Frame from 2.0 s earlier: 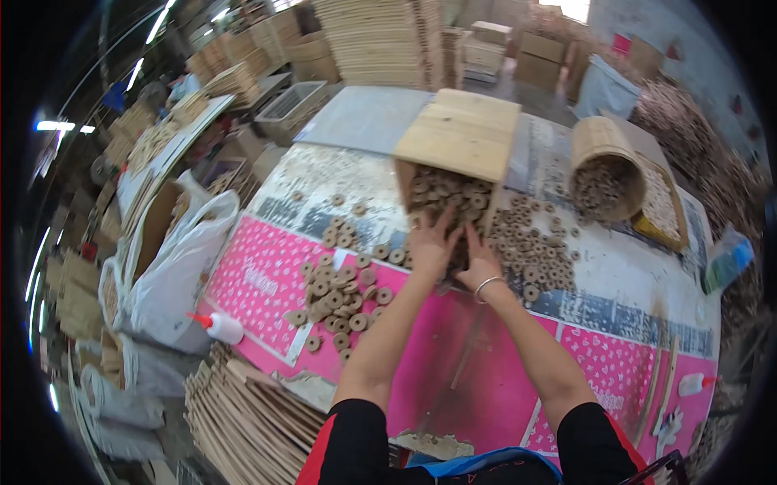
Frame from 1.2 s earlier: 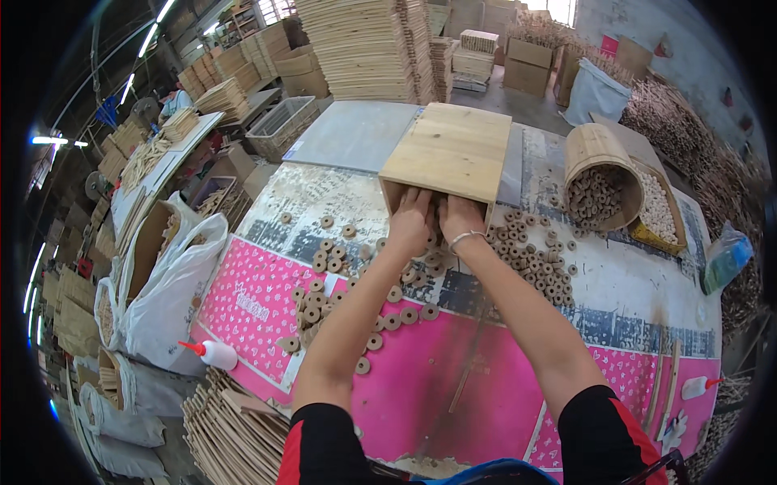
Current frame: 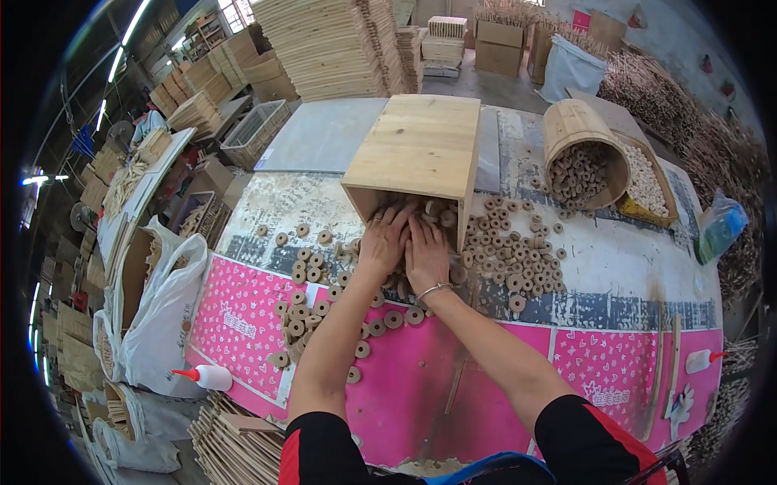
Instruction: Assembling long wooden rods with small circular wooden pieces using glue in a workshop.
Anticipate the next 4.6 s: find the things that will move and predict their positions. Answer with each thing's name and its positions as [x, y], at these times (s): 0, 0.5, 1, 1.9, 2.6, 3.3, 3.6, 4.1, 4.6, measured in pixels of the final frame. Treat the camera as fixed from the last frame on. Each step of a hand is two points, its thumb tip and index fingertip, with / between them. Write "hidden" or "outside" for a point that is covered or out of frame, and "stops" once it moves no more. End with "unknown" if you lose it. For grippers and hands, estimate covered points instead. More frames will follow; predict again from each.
open wooden box: [415, 164] [415, 164] [415, 164] [427, 144] [459, 123] stops
heap of large wooden discs: [306, 313] [357, 307] [360, 304] [342, 291] [342, 291] [339, 295] [335, 302] [356, 290] [349, 307]
left hand: [407, 223]/[409, 202] [377, 255]/[377, 240] [370, 272]/[365, 259] [407, 221]/[368, 193] [458, 254]/[462, 225] [405, 282]/[405, 273] [373, 318]/[370, 309] [363, 326]/[354, 301] [445, 298]/[449, 275]
right hand: [407, 241]/[412, 215] [412, 248]/[413, 223] [423, 275]/[426, 251] [478, 198]/[493, 161] [507, 229]/[508, 214] [510, 297]/[503, 283] [468, 289]/[464, 279] [392, 322]/[384, 308] [528, 350]/[521, 338]

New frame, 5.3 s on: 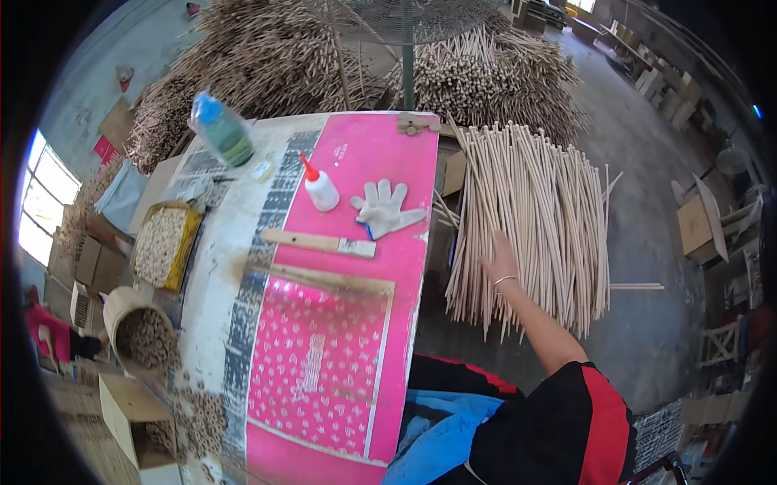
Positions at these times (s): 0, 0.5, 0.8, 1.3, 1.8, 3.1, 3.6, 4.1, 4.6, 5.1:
large bundle of long wooden rods: hidden hidden [503, 215] [499, 211] [511, 202] [527, 167] [464, 161] [125, 333] [122, 265] [265, 468]
left hand: outside/[241, 480] [261, 437]/[238, 433] [270, 440]/[248, 434] [274, 451]/[268, 448] [274, 454]/[261, 451] [494, 186]/[495, 187] [518, 220]/[483, 195] unknown
right hand: [476, 259]/[493, 236] [483, 240]/[520, 225] [488, 242]/[517, 228] [492, 239]/[508, 228] [501, 222]/[506, 216] [526, 290]/[528, 256] [507, 290]/[504, 257] [163, 332]/[151, 260] [247, 308]/[234, 267] [350, 391]/[288, 383]

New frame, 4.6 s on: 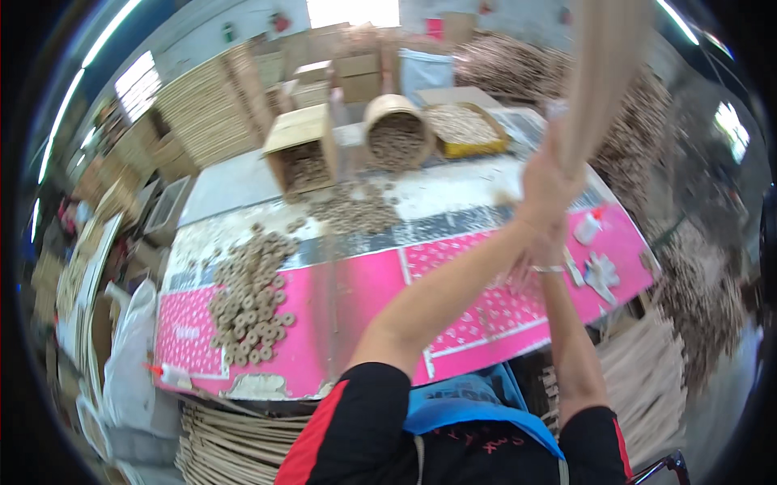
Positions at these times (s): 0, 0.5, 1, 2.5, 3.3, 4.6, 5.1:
large bundle of long wooden rods: [580, 127] [431, 266] [417, 289] [431, 290] stops
small bunch of long wooden rods: hidden hidden hidden [455, 207] [478, 239] [470, 243] [474, 217]
handful of small wooden rings: hidden hidden hidden hidden [363, 220] [374, 213] [438, 221]
left hand: [584, 169]/[562, 120] [496, 274]/[507, 255] [452, 306]/[472, 268] [401, 232]/[398, 217] [377, 233]/[375, 223] [380, 208]/[378, 205] [441, 215]/[441, 212]
right hand: [525, 215]/[542, 195] [531, 306]/[530, 258] [502, 309]/[497, 283] [535, 264]/[534, 257] [540, 305]/[539, 304] [535, 328]/[530, 318] [532, 291]/[531, 285]

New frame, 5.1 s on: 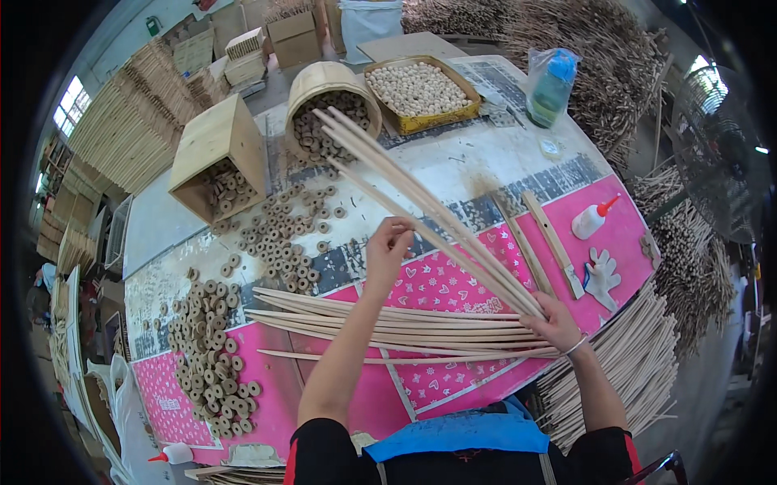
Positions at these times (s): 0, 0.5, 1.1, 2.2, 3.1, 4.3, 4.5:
small bunch of long wooden rods: [443, 224] [447, 218] [442, 255] [447, 252] [440, 224] [442, 245] [444, 245]
handful of small wooden rings: [396, 236] [330, 240] [319, 234] [404, 269] [397, 287] [329, 240] [332, 241]
left hand: [399, 228]/[399, 222] [322, 221]/[333, 215] [309, 218]/[323, 219] [415, 269]/[418, 259] [397, 280]/[408, 272] [310, 226]/[328, 216] [316, 226]/[332, 217]
right hand: [523, 320]/[521, 309] [536, 323]/[533, 307] [534, 364]/[524, 346] [507, 305]/[514, 287] [510, 255]/[515, 242] [533, 328]/[534, 312] [533, 328]/[534, 312]

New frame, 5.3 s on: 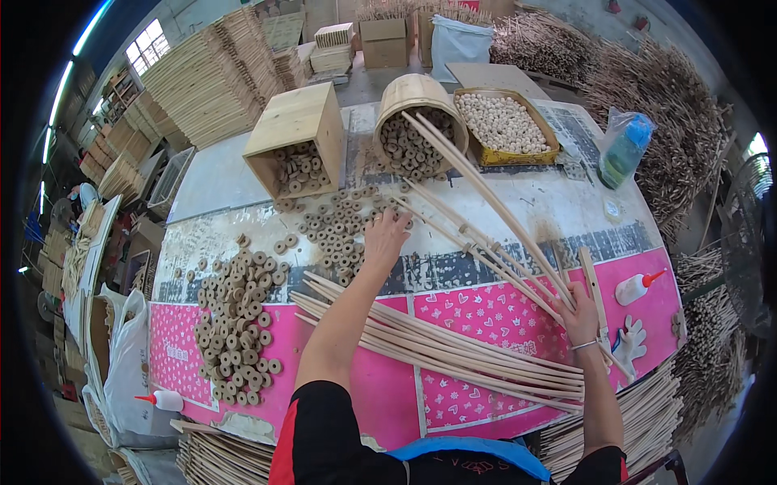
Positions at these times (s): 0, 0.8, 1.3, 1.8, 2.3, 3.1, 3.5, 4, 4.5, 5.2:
small bunch of long wooden rods: [504, 249] [500, 241] [460, 229] [465, 234] [491, 247] [468, 262] [481, 242] [490, 244] [483, 256] [480, 260]
handful of small wooden rings: [391, 218] [400, 220] [372, 191] [377, 203] [390, 217] [362, 210] hidden hidden hidden hidden
left hand: [403, 235]/[403, 215] [392, 203]/[398, 208] [366, 179]/[373, 184] [377, 184]/[381, 191] [391, 215]/[396, 204] [357, 197]/[365, 193] [413, 219]/[406, 205] [395, 224]/[393, 211] [356, 191]/[364, 194] [390, 207]/[397, 221]
right hand: [556, 300]/[563, 293] [557, 296]/[561, 282] [547, 305]/[545, 299] [552, 313]/[550, 308] [557, 302]/[562, 293] [552, 328]/[556, 323] [554, 303]/[556, 300] [555, 297]/[558, 295] [556, 327]/[554, 325] [548, 327]/[547, 323]

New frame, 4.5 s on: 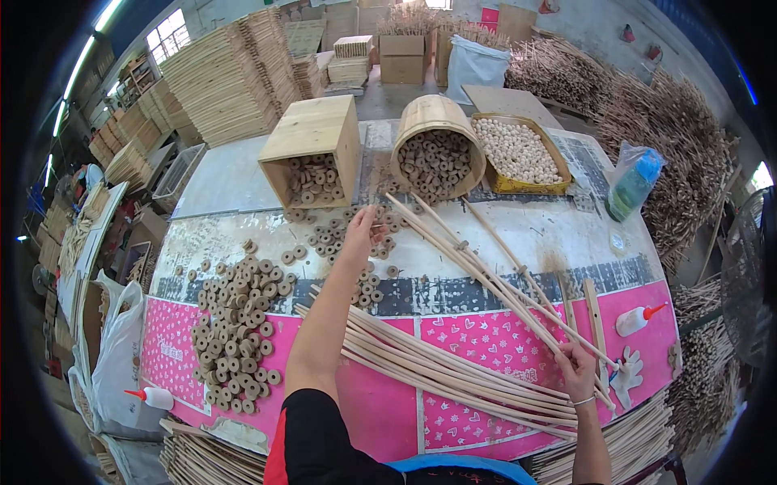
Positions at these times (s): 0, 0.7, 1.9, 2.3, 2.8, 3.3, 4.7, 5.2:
small bunch of long wooden rods: hidden hidden hidden [450, 361] [454, 324] [468, 299] [490, 282] [490, 273]
left hand: [373, 208]/[381, 212] [407, 228]/[413, 242] [382, 260]/[376, 248] [318, 225]/[322, 226] [308, 238]/[306, 228] [349, 252]/[351, 238] [373, 225]/[384, 222] [439, 253]/[445, 255]
right hand: [559, 355]/[557, 353] [552, 356]/[551, 352] [499, 397]/[504, 386] [507, 389]/[507, 379] [543, 378]/[542, 372] [550, 376]/[550, 368] [564, 360]/[565, 354] [558, 357]/[560, 352]

